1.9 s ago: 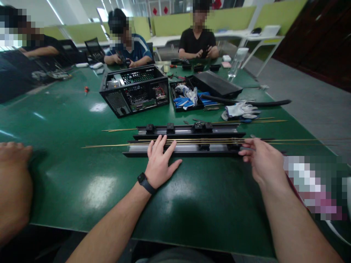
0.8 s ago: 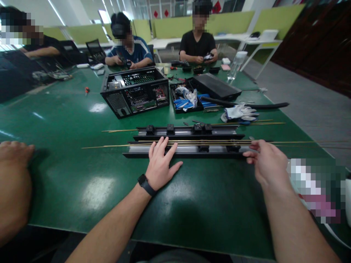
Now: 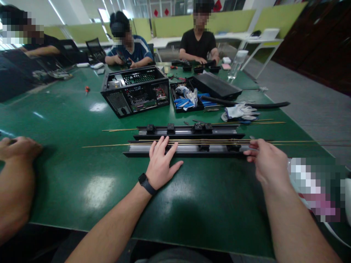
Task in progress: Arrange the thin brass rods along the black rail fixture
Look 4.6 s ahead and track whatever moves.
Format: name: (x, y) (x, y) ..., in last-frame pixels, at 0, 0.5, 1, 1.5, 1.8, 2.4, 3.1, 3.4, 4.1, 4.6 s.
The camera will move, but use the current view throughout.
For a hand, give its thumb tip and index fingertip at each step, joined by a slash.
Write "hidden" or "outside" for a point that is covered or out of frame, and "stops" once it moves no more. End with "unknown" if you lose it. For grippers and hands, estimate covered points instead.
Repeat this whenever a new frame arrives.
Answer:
right hand: (254, 137)/(253, 142) (256, 139)/(257, 142) (257, 139)/(259, 142) (253, 138)/(253, 141) (258, 140)/(258, 142) (258, 140)/(259, 142) (247, 137)/(246, 143) (251, 137)/(251, 142) (253, 138)/(253, 143) (247, 137)/(246, 143)

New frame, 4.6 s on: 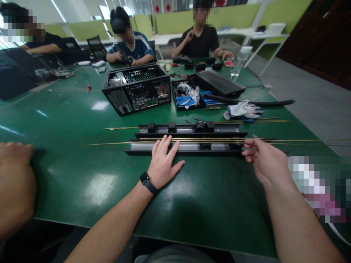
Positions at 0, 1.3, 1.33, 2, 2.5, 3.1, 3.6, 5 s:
bunch of thin brass rods: (210, 140) (210, 140) (210, 140) (209, 140) (207, 140) (205, 140) (204, 140) (202, 140)

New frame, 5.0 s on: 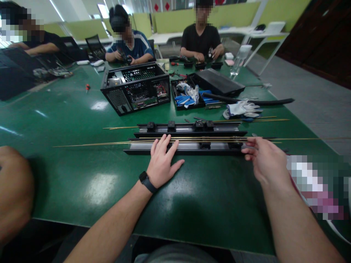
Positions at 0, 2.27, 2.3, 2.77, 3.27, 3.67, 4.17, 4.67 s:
bunch of thin brass rods: (201, 140) (192, 139) (192, 139) (193, 138) (203, 139) (206, 139) stops
left hand: (178, 157)/(179, 141) (186, 159)/(182, 141) (186, 159)/(182, 141) (185, 160)/(181, 141) (180, 159)/(179, 141) stops

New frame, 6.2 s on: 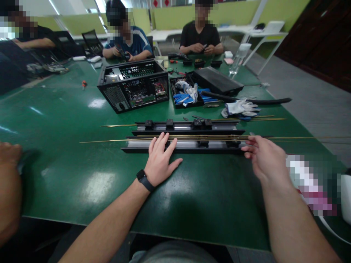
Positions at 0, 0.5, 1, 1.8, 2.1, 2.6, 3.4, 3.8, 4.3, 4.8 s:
right hand: (251, 133)/(253, 138) (253, 135)/(255, 138) (256, 136)/(258, 138) (255, 135)/(259, 138) (260, 138)/(263, 137) (263, 138)/(265, 138) (268, 139)/(270, 137) (257, 137)/(255, 138) (246, 133)/(246, 139) (248, 135)/(249, 138)

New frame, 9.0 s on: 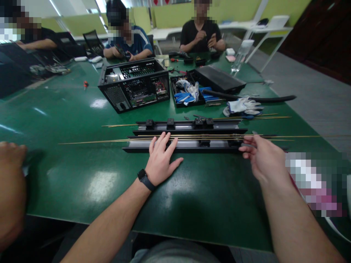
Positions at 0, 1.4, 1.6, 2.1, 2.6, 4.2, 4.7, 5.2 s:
bunch of thin brass rods: (202, 137) (200, 137) (200, 137) (199, 137) (199, 137) (194, 137) (199, 138) (198, 138)
right hand: (250, 132)/(248, 137) (250, 133)/(249, 137) (250, 134)/(247, 138) (251, 133)/(248, 138) (247, 131)/(246, 138) (246, 134)/(247, 140) (260, 130)/(257, 137) (254, 128)/(248, 138)

